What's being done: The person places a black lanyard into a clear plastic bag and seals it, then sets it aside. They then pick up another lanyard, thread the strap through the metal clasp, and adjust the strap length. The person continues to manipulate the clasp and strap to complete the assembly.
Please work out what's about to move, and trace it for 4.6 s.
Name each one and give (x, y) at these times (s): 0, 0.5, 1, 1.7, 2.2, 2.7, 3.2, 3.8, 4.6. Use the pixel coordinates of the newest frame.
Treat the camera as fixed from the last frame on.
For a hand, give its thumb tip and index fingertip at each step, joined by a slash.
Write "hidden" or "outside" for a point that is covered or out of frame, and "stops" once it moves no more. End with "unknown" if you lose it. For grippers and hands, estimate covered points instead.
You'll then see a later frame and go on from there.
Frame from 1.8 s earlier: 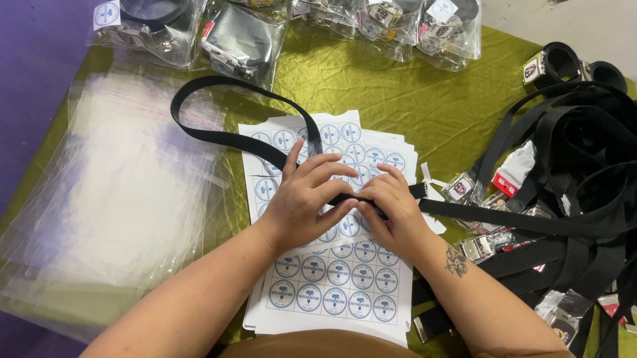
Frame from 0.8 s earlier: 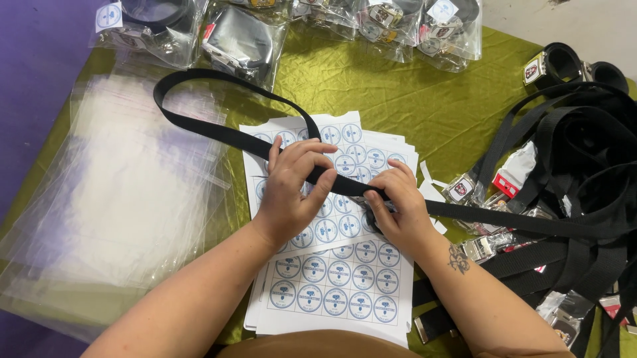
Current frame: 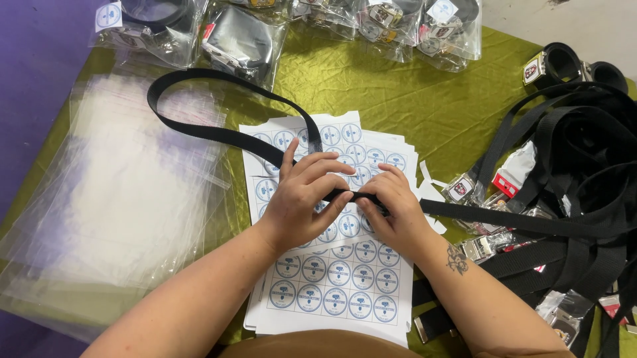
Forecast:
black webbing strap with metal buckle: (239, 139) (238, 140) (239, 140) (238, 140) (238, 140) (237, 140) (237, 140) (237, 143) (252, 163)
right hand: (356, 198)/(355, 197) (356, 198)/(355, 198) (356, 197)/(355, 197) (363, 192)/(359, 191) (365, 190)/(360, 188) (364, 188)/(358, 188) (362, 189)/(356, 188) (372, 182)/(364, 181) (404, 169)/(404, 160)

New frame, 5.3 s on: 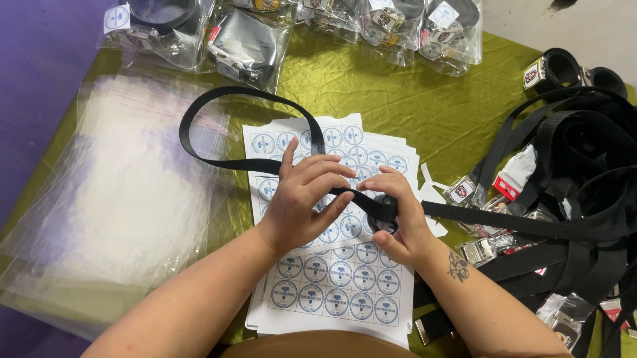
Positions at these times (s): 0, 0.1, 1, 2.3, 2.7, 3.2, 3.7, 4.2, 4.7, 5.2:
black webbing strap with metal buckle: (254, 165) (253, 165) (259, 165) (263, 175) (266, 176) (268, 178) (271, 178) (362, 195) (360, 192) (364, 197)
right hand: (371, 237)/(365, 189) (377, 236)/(363, 190) (378, 180)/(373, 168) (380, 195)/(380, 174) (428, 174)/(412, 155) (376, 182)/(369, 164) (357, 211)/(354, 177) (409, 183)/(404, 168) (406, 176)/(396, 173) (386, 191)/(380, 191)

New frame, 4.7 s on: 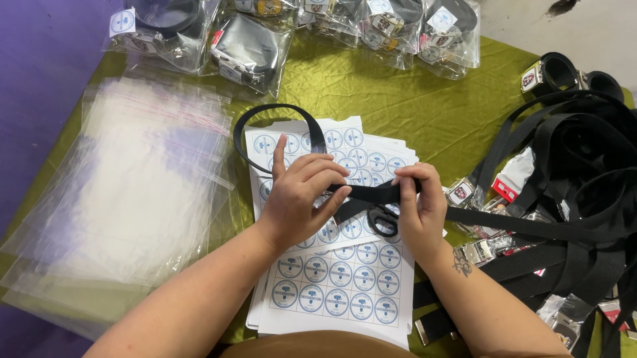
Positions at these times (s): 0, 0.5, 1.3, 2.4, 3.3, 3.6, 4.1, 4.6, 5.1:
black webbing strap with metal buckle: (360, 193) (364, 198) (362, 194) (363, 201) (366, 196) (390, 168) (375, 157) (363, 194) (379, 190)
left hand: (350, 188)/(344, 189) (354, 194)/(348, 196) (349, 189)/(345, 191) (353, 194)/(349, 195) (352, 192)/(345, 191) (339, 176)/(330, 176) (352, 193)/(341, 191) (358, 203)/(347, 201) (346, 185)/(331, 180)
right hand: (406, 177)/(396, 174) (386, 192)/(380, 191) (399, 182)/(391, 187) (385, 186)/(372, 192) (395, 195)/(383, 196) (450, 180)/(427, 180) (401, 172)/(391, 163) (362, 203)/(353, 179) (412, 193)/(396, 190)

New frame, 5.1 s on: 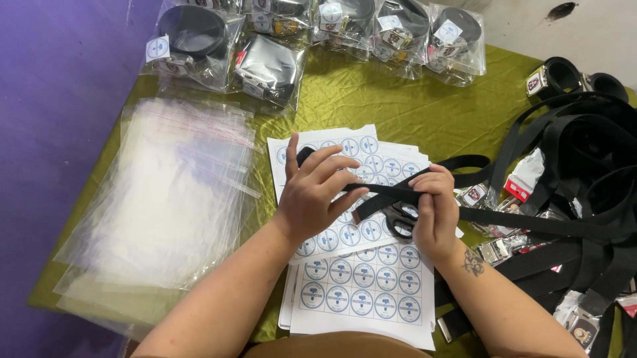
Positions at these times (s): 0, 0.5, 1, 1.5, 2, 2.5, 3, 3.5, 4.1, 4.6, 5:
black webbing strap with metal buckle: (398, 193) (423, 175) (407, 189) (448, 189) (469, 186) (473, 188) (475, 191) (482, 191) (486, 190) stops
left hand: (367, 190)/(353, 186) (354, 172)/(340, 174) (356, 176)/(346, 178) (375, 203)/(367, 205) (371, 199)/(358, 199) (367, 192)/(357, 195) (375, 205)/(369, 209) (367, 190)/(356, 185) (350, 166)/(341, 157) (344, 166)/(342, 144) (345, 169)/(341, 146)
right hand: (429, 195)/(414, 193) (463, 177)/(449, 179) (431, 176)/(424, 179) (383, 204)/(375, 204) (422, 196)/(409, 196) (428, 180)/(416, 182) (381, 209)/(375, 208) (416, 194)/(403, 198) (436, 186)/(423, 190) (440, 175)/(429, 176) (436, 175)/(427, 170)

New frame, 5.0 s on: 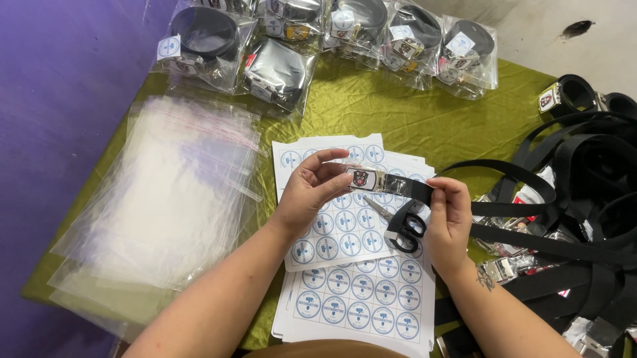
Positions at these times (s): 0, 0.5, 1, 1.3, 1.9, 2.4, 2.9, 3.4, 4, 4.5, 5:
left hand: (350, 178)/(347, 154) (355, 181)/(353, 161) (356, 175)/(357, 163) (355, 182)/(362, 168) (371, 206)/(367, 195) (366, 194)/(360, 206) (359, 186)/(358, 205) (373, 209)/(365, 204) (369, 195)/(365, 201) (357, 189)/(363, 203) (366, 193)/(366, 202)
right hand: (444, 190)/(434, 184) (407, 201)/(407, 184) (394, 203)/(397, 186) (402, 198)/(397, 187) (403, 199)/(394, 206) (398, 205)/(394, 218) (397, 208)/(391, 218) stops

